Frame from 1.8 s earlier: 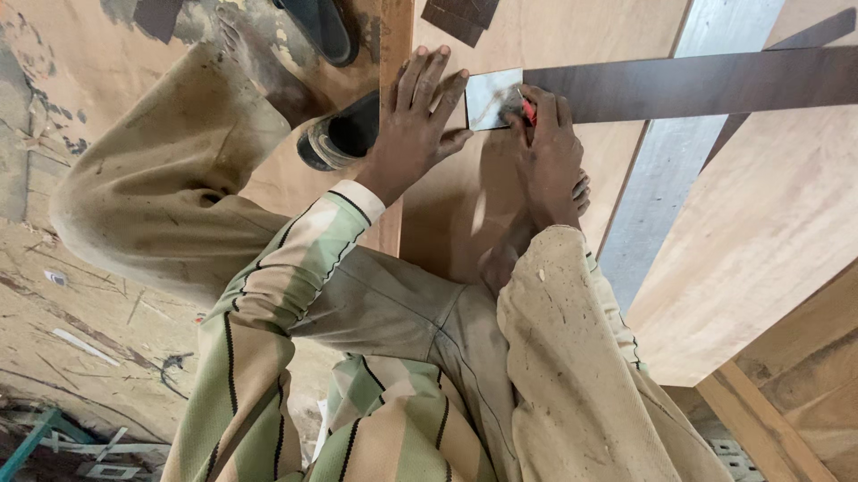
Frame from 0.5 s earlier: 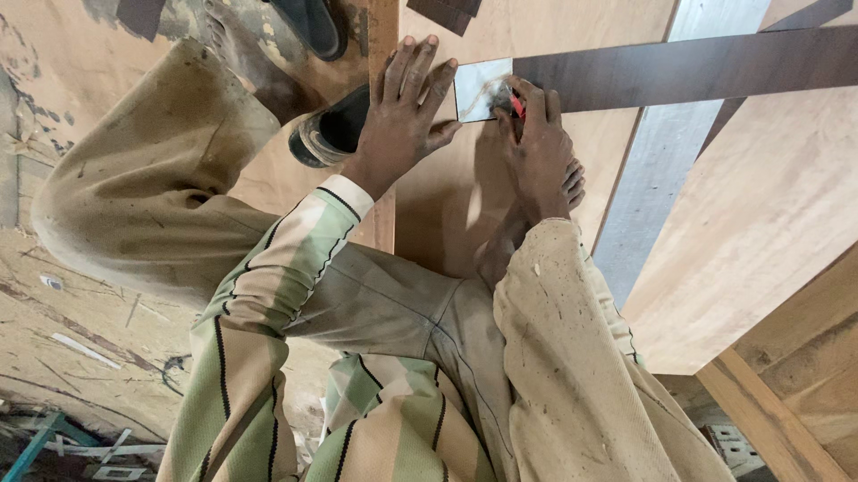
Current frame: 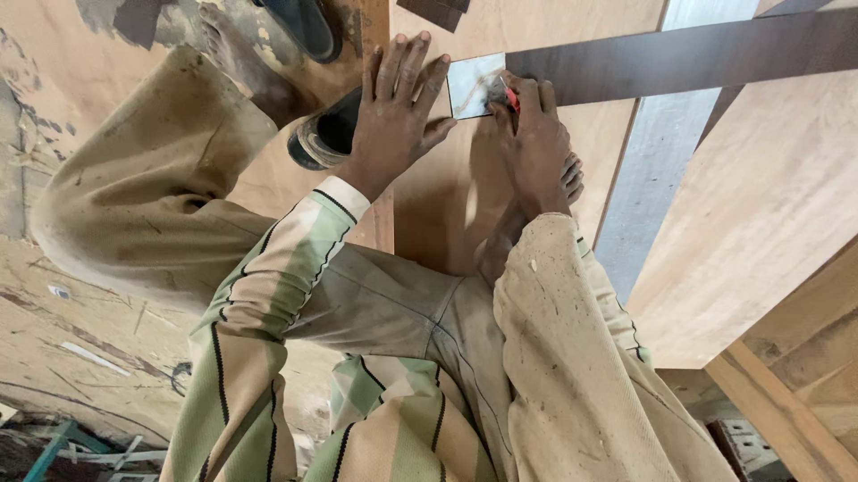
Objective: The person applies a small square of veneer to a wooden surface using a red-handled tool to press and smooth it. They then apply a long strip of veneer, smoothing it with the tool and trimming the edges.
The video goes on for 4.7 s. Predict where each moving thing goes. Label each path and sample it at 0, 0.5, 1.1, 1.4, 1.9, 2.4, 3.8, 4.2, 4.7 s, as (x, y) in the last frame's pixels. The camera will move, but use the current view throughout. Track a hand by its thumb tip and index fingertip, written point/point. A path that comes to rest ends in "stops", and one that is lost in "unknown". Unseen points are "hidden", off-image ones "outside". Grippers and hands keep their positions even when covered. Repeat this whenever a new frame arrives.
red utility knife: (511, 96) (508, 98) (503, 106) (520, 113) (517, 86) stops
long dark veneer strip: (684, 60) (684, 60) (684, 60) (684, 60) (670, 76) (662, 81) (654, 86) stops
left hand: (454, 124)/(445, 57) (448, 91)/(359, 59) (458, 92)/(376, 64) (460, 92)/(375, 60) (461, 90)/(379, 62) (466, 86)/(385, 57) (464, 91)/(393, 65) stops
right hand: (494, 105)/(508, 78) (496, 107)/(508, 83) (493, 108)/(506, 83) (513, 107)/(517, 91) (499, 111)/(515, 50) (502, 118)/(522, 62) (513, 118)/(531, 80) (513, 119)/(531, 78) (505, 116)/(523, 67)

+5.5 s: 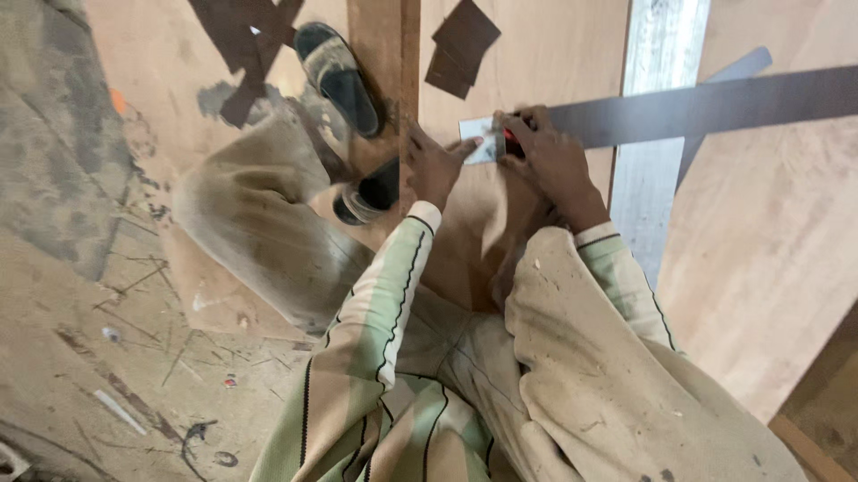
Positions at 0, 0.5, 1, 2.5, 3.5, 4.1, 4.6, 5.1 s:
red utility knife: (509, 137) (497, 153) (508, 148) (535, 130) (521, 161) stops
long dark veneer strip: (684, 111) (684, 113) (730, 107) (604, 106) stops
small pale square template: (480, 139) (470, 158) (476, 157) (504, 124) (503, 136) stops
left hand: (480, 142)/(407, 121) (475, 159)/(403, 148) (478, 166)/(413, 149) (501, 126)/(451, 78) (494, 145)/(487, 125) (498, 187)/(494, 151) (471, 148)/(495, 133) (468, 156)/(494, 137)
right hand: (502, 162)/(501, 113) (499, 172)/(497, 127) (511, 165)/(519, 121) (532, 144)/(539, 145) (520, 168)/(529, 152) stops

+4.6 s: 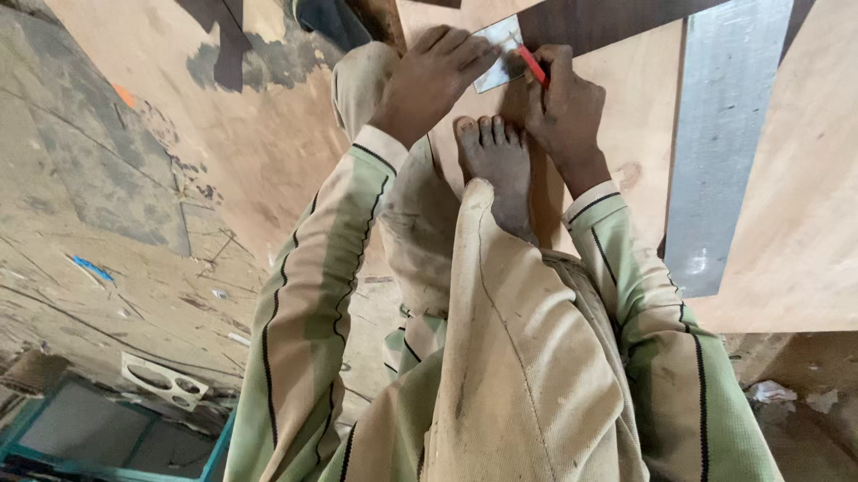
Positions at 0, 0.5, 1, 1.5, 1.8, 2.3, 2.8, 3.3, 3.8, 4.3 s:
red utility knife: (532, 64) (531, 73) (531, 74) (535, 73) (537, 73) (538, 73) (540, 71) (535, 69) (534, 52) (530, 46)
left hand: (467, 73)/(493, 45) (466, 84)/(492, 52) (469, 79)/(493, 51) (476, 95)/(462, 61) (479, 93)/(466, 61) (483, 92)/(468, 59) (485, 90)/(471, 50) (500, 100)/(505, 55) (500, 102)/(502, 52) (508, 91)/(510, 50)

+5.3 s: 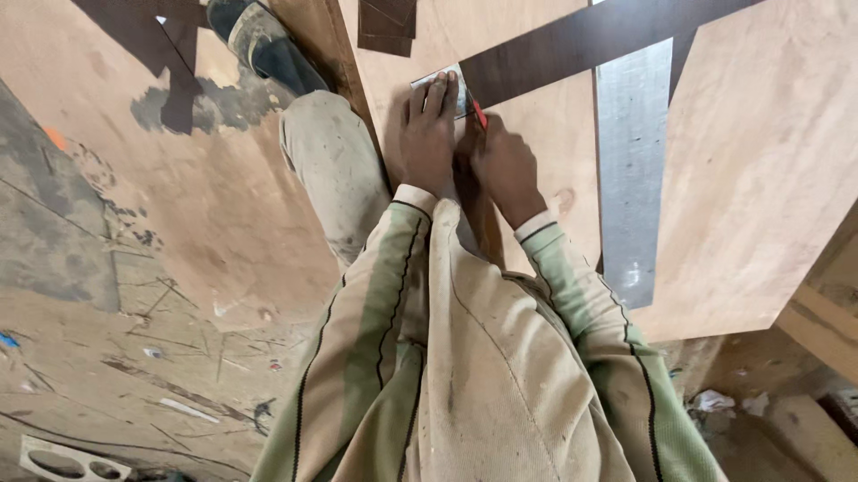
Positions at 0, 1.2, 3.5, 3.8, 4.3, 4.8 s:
red utility knife: (480, 115) (477, 76) (508, 123) (504, 79) (503, 85) (508, 124)
small pale square template: (440, 91) (441, 81) (472, 96) (472, 90) (449, 97) (475, 99)
left hand: (453, 115)/(450, 74) (455, 105)/(452, 66) (460, 105)/(459, 76) (468, 108)/(468, 74) (466, 119)/(469, 87) (468, 113)/(468, 77)
right hand: (476, 135)/(489, 129) (473, 89)/(484, 90) (512, 143)/(518, 131) (506, 97)/(514, 95) (504, 102)/(515, 90) (488, 154)/(520, 143)

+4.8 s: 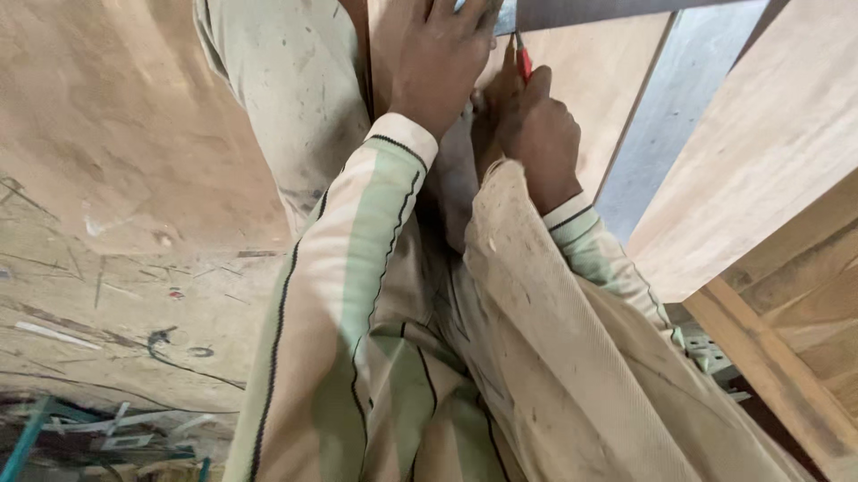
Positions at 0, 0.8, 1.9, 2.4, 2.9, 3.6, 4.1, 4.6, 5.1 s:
red utility knife: (524, 62) outside (523, 58) (592, 67) (628, 33) (682, 42) (664, 71) (571, 90) outside
long dark veneer strip: (630, 8) (630, 8) (630, 8) (630, 8) (630, 8) (748, 28) (762, 95) (768, 149) outside
small pale square template: (503, 17) outside outside (490, 6) outside (446, 36) (430, 1) stops
single dark veneer square: hidden hidden hidden hidden hidden hidden hidden (399, 50) outside
right hand: (490, 97)/(532, 91) (516, 8)/(526, 8) (511, 71)/(532, 63) (570, 78)/(572, 77) (607, 37)/(601, 33) (645, 38)/(649, 41) (621, 67)/(632, 65) (541, 87)/(550, 94) outside/(524, 2)

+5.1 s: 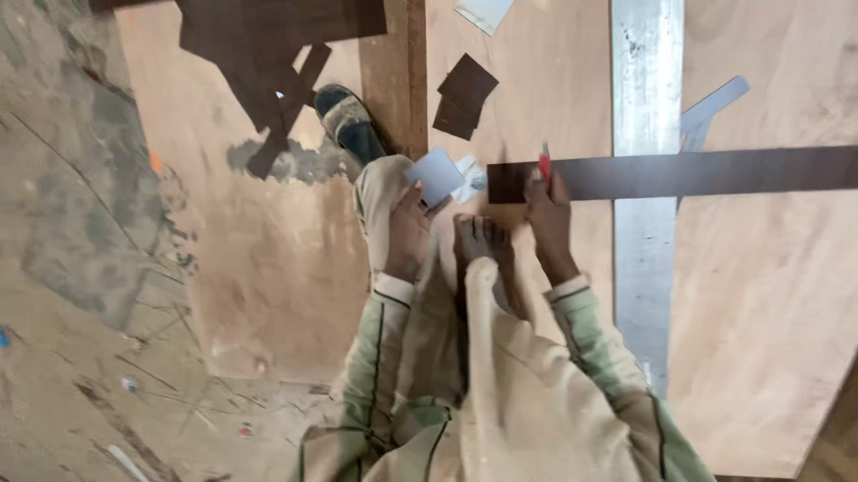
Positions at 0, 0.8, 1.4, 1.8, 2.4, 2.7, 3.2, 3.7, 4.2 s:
red utility knife: (546, 166) (451, 140) (478, 122) (494, 149) (547, 162) (579, 156) (559, 174) (525, 204) (554, 188)
single dark veneer square: (434, 177) (410, 171) (413, 166) (436, 137) hidden hidden hidden hidden hidden
stack of dark veneer squares: (464, 96) (454, 116) (465, 133) (456, 159) (492, 175) (499, 173) (486, 188) (475, 204) (475, 198)
left hand: (417, 182)/(426, 172) (400, 179)/(401, 170) (399, 175)/(404, 166) (421, 166)/(430, 164) (455, 168)/(492, 154) (458, 156)/(507, 138) (468, 147)/(524, 143) (479, 158)/(523, 162) (502, 184)/(538, 171)
right hand: (531, 178)/(528, 184) (448, 151)/(475, 94) (467, 141)/(493, 122) (478, 153)/(486, 143) (520, 156)/(524, 147) (552, 151)/(555, 141) (529, 193)/(534, 126) (520, 227)/(505, 155) (521, 216)/(522, 143)

